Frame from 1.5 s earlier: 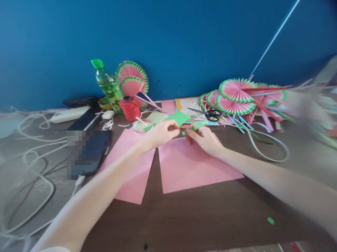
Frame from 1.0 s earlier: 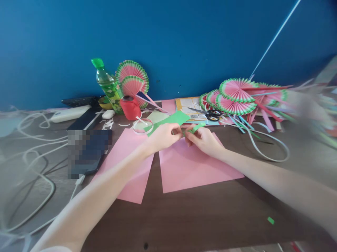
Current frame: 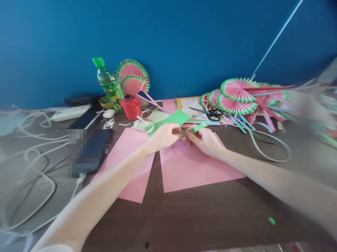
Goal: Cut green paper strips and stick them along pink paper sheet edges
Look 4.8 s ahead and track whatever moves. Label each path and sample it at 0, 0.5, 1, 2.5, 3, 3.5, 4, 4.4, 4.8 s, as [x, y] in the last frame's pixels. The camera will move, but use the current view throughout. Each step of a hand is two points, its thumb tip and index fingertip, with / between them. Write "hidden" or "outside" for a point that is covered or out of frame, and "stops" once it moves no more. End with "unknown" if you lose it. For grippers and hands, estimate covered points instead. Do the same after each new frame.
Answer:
narrow green paper strip: [197, 129] [198, 130] [199, 129] [198, 132] [189, 129] [190, 137] [187, 134] [185, 134] [186, 138]
left hand: [180, 137]/[182, 139] [181, 138]/[182, 140] [169, 128]/[168, 130] [185, 138]/[179, 141] [179, 134]/[176, 138] [179, 140]/[175, 141] [171, 137]/[170, 139] [166, 141]/[165, 140] [166, 144]/[165, 144]
right hand: [186, 134]/[190, 144] [186, 135]/[187, 142] [187, 130]/[188, 136] [182, 141]/[188, 137] [187, 134]/[187, 133] [184, 138]/[188, 135] [189, 124]/[190, 126] [201, 129]/[201, 128] [208, 133]/[209, 132]

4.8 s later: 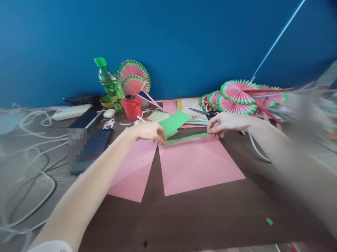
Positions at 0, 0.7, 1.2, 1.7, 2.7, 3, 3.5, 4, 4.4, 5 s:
narrow green paper strip: [186, 139] [186, 140] [186, 140] [186, 140] [186, 139] [186, 139] [186, 139] [186, 139] [186, 139] [195, 137]
left hand: [166, 145]/[165, 144] [163, 143]/[162, 144] [163, 143]/[161, 144] [163, 143]/[161, 144] [162, 143]/[160, 145] [162, 143]/[159, 145] [163, 144]/[156, 145] [161, 146]/[153, 144] [162, 139]/[161, 139] [187, 150]/[195, 135]

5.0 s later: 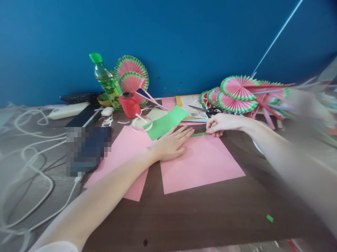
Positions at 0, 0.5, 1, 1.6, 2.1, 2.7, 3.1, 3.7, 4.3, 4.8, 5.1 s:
bright green paper sheet: [167, 122] [167, 122] [167, 122] [167, 122] [167, 122] [167, 122] [167, 122] [167, 122] [167, 122] [167, 122] [170, 106]
right hand: [206, 135]/[209, 133] [206, 135]/[209, 133] [206, 134]/[209, 133] [204, 136]/[210, 133] [207, 135]/[214, 133] [207, 135]/[217, 132] [215, 132]/[228, 127] [204, 136]/[218, 131] [193, 136]/[208, 134] [212, 135]/[225, 132] [212, 135]/[224, 133]

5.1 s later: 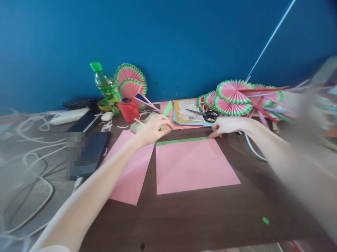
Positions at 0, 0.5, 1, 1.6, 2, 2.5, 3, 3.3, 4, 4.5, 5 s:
narrow green paper strip: [184, 140] [184, 140] [184, 140] [167, 136] [168, 137] [179, 133] stops
bright green paper sheet: [166, 111] [158, 115] [154, 117] [154, 117] [151, 116] [151, 106] [162, 113] [163, 115] [152, 120] [154, 116] [146, 123]
pink paper sheet: [192, 165] [192, 165] [192, 165] [188, 165] [187, 164] [183, 161] stops
left hand: [170, 131]/[173, 131] [166, 144]/[169, 133] [165, 142]/[168, 134] [164, 145]/[166, 135] [157, 132]/[159, 123] [149, 123]/[153, 103] [150, 114]/[149, 108] [154, 111]/[158, 114] [147, 112]/[152, 109] [148, 116]/[149, 105] [139, 116]/[146, 107]
right hand: [209, 138]/[221, 136] [209, 140]/[220, 138] [178, 137]/[190, 139] [176, 142]/[188, 139] [175, 141]/[187, 140] [169, 125]/[174, 132] [170, 117]/[169, 116] [170, 117]/[169, 117] [208, 119]/[205, 112] [210, 117]/[205, 113] [206, 115]/[200, 112]

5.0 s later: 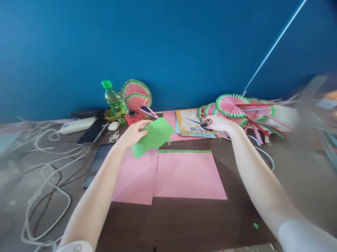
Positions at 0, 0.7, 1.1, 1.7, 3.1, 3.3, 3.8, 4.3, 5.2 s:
bright green paper sheet: [153, 137] [181, 114] [180, 122] stops
pale green paper sheet: [150, 134] [150, 134] [150, 134] [160, 132] [164, 127] [164, 127] [155, 126] stops
black-handled scissors: [202, 125] [204, 118] [202, 119] [200, 118] [184, 118] [183, 119] [191, 126] [187, 131] [185, 131]
left hand: [148, 131]/[153, 122] [172, 115]/[172, 107] [162, 134]/[164, 129] [158, 132]/[157, 129] [154, 117]/[152, 115] [156, 119]/[157, 117] [151, 128]/[151, 123] [148, 125]/[148, 118] [150, 126]/[150, 121]
right hand: [207, 128]/[202, 124] [207, 121]/[203, 116] [204, 122]/[199, 118] [201, 121]/[198, 118] [183, 130]/[181, 121] [184, 131]/[182, 122] [188, 135]/[190, 134] [184, 142]/[186, 138] [184, 140]/[186, 137]

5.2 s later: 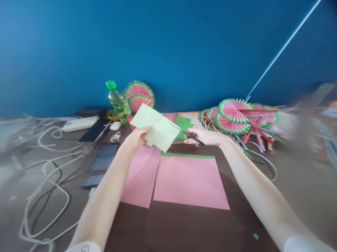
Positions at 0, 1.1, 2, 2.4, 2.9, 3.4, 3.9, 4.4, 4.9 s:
pale green paper sheet: [156, 127] [157, 128] [164, 132] [165, 132] [165, 133] [167, 134] [172, 138] [173, 139] [176, 144]
left hand: [152, 128]/[152, 123] [154, 129]/[153, 125] [160, 133]/[161, 128] [161, 133]/[161, 128] [161, 132]/[161, 128] [162, 133]/[162, 129] [167, 136]/[169, 132] [167, 134]/[167, 132] [165, 134]/[167, 131]

